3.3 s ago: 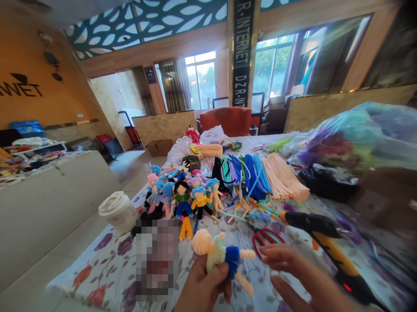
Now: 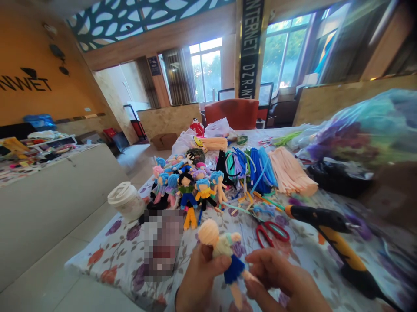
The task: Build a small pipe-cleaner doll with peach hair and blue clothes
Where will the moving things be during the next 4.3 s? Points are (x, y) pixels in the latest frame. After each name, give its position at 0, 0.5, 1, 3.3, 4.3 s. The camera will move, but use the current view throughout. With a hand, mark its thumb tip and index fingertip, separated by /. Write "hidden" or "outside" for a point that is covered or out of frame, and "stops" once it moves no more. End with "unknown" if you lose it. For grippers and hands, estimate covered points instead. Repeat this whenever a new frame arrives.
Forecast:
pipe-cleaner doll with peach head and blue skirt: (227, 255) (226, 257) (226, 252) (219, 254) (214, 262)
left hand: (230, 255)/(230, 246) (234, 259)/(234, 251) (234, 253)/(236, 250) (225, 252)/(220, 243) outside

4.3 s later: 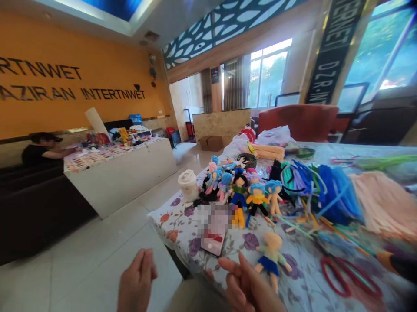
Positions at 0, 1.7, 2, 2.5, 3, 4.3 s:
left hand: (155, 249)/(156, 269) (141, 252)/(141, 266) (144, 268)/(143, 257) (230, 271)/(225, 277) (234, 271)/(229, 279) (163, 263)/(156, 271)
right hand: (239, 255)/(219, 264) (242, 268)/(213, 274) (242, 268)/(214, 276) (253, 272)/(224, 278) unknown

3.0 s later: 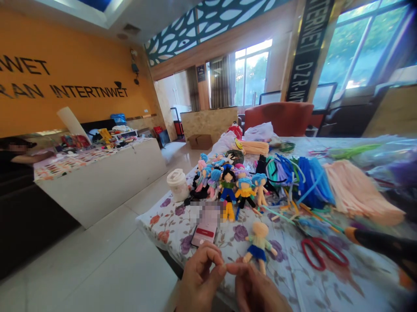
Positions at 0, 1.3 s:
left hand: (223, 263)/(219, 272) (153, 266)/(146, 276)

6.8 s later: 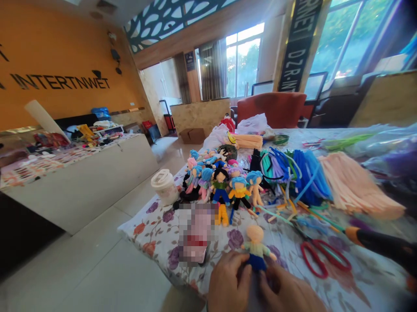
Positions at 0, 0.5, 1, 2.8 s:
pipe-cleaner doll with peach head and blue skirt: (257, 252) (256, 260) (260, 264) (277, 276)
left hand: (248, 269)/(255, 259) (242, 266)/(257, 265) (259, 273)/(258, 258) (265, 280)/(271, 284)

